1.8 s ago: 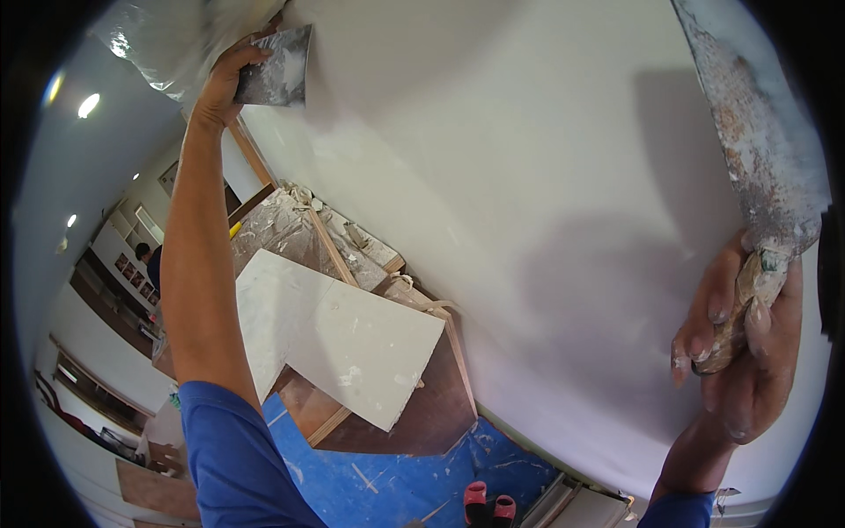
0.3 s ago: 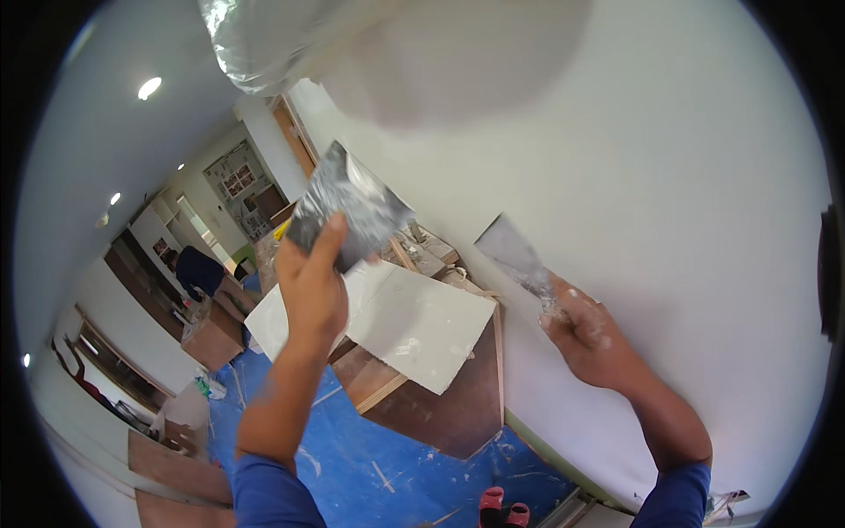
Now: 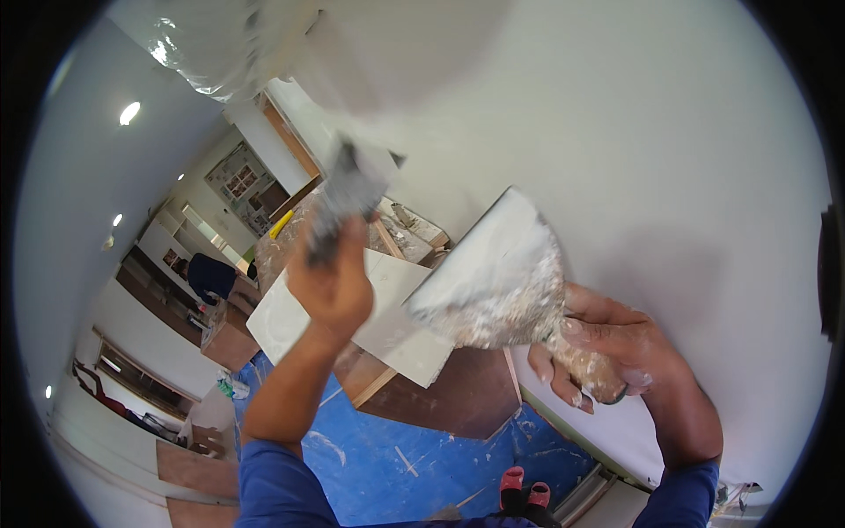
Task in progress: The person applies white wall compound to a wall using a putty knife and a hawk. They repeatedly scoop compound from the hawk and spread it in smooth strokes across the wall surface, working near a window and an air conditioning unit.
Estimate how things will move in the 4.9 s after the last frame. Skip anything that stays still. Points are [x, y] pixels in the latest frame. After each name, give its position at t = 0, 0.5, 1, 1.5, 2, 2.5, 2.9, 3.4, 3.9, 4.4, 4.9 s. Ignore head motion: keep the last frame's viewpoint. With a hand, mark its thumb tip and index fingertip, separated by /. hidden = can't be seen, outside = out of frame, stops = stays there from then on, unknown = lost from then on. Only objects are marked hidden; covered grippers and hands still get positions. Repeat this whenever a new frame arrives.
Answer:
rectangular metal scraper blade: [351, 191] [403, 289] [468, 338] [415, 326] [303, 86] [298, 60] [301, 59] [313, 47] [336, 43] [314, 72] [298, 142]
wide putty knife with handle: [515, 290] [498, 352] [541, 289] [511, 274] [556, 261] [560, 253] [561, 251] [561, 245] [565, 253] [562, 247] [524, 219]
left hand: [354, 219]/[345, 188] [391, 311]/[406, 281] [429, 351]/[451, 311] [372, 345]/[390, 295] [297, 88]/[298, 82] [294, 57]/[284, 53] [299, 55]/[295, 54] [311, 43]/[312, 38] [322, 33]/[318, 31] [310, 73]/[309, 70] [297, 154]/[292, 162]
right hand: [567, 324]/[524, 296] [569, 391]/[508, 341] [553, 337]/[544, 285] [559, 322]/[523, 276] [584, 333]/[570, 267] [590, 330]/[572, 273] [590, 334]/[574, 271] [592, 333]/[575, 269] [600, 340]/[577, 269] [597, 336]/[577, 269] [557, 285]/[550, 207]

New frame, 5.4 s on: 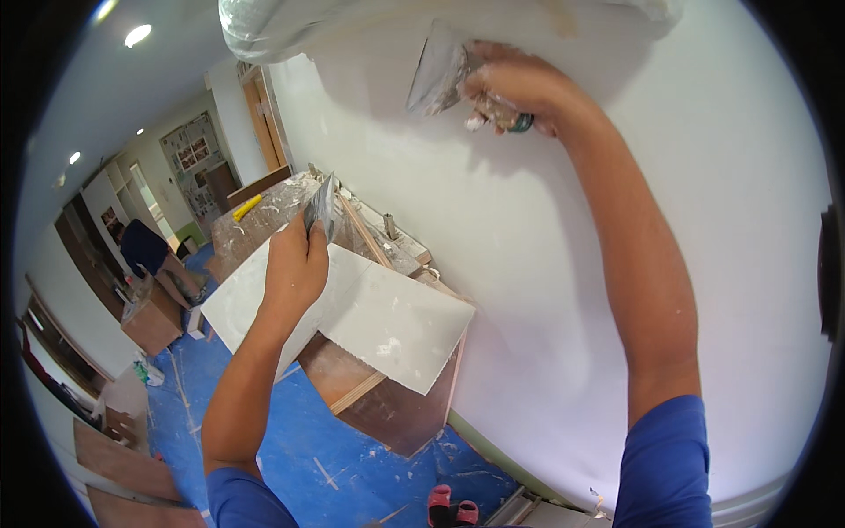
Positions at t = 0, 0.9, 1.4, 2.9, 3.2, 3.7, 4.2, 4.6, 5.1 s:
rectangular metal scraper blade: [322, 206] [357, 61] [364, 39] [308, 203] [276, 316] [372, 455] [349, 442] [309, 426] [400, 496]
wide putty knife with handle: [452, 77] hidden hidden [421, 75] [419, 337] [423, 468] [411, 449] [504, 421] [507, 437]
left hand: [320, 221]/[314, 232] [360, 81]/[360, 84] [363, 53]/[358, 51] [301, 215]/[313, 205] [279, 341]/[280, 305] [352, 470]/[365, 457] [314, 452]/[326, 423] [284, 449]/[285, 413] [370, 487]/[385, 453]
right hand: [465, 91]/[468, 58] [457, 1]/outside [465, 6]/outside [467, 88]/[435, 49] [477, 359]/[452, 297] [476, 491]/[442, 428] [448, 469]/[413, 461] [526, 473]/[520, 410] [542, 485]/[538, 419]

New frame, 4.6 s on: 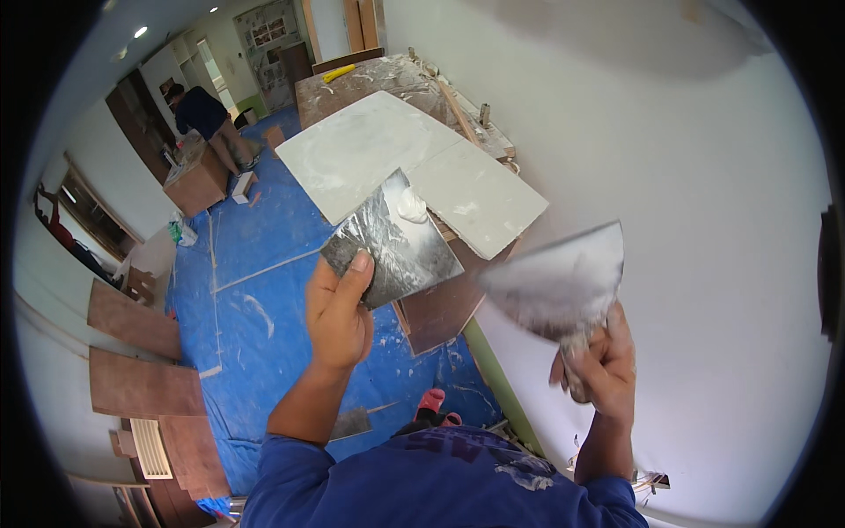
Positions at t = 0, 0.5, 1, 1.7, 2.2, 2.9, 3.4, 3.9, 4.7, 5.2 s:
rectangular metal scraper blade: [393, 242] [461, 330] [497, 303] [508, 293] [553, 323] [451, 208] [464, 95] [507, 50] outside outside
wide putty knife with handle: [565, 293] [566, 306] [566, 277] [572, 365] [577, 256] [636, 152] outside hidden hidden hidden
left hand: [360, 259]/[370, 226] [441, 310]/[460, 284] [460, 295]/[484, 266] [476, 306]/[504, 283] [523, 321]/[547, 303] [422, 212]/[436, 185] [451, 88]/[461, 88] [498, 41]/[502, 45] outside outside
right hand: [569, 352]/[580, 288] [581, 366]/[594, 300] [584, 337]/[577, 297] [600, 408]/[593, 350] [573, 334]/[592, 302] [650, 199]/[642, 149] outside outside outside outside

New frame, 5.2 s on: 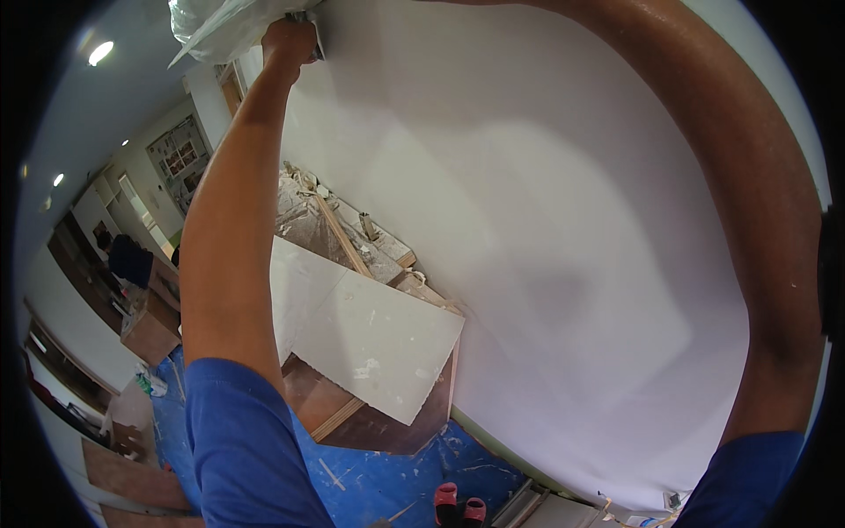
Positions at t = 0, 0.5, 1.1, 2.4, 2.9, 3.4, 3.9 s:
rectangular metal scraper blade: [312, 36] [336, 14] [319, 22] [299, 33] [348, 13] outside [293, 46]
left hand: [305, 26]/[304, 30] [331, 22]/[325, 19] [315, 29]/[315, 36] [319, 48]/[311, 48] [343, 24]/[336, 19] [435, 40]/[422, 5] [306, 59]/[301, 58]

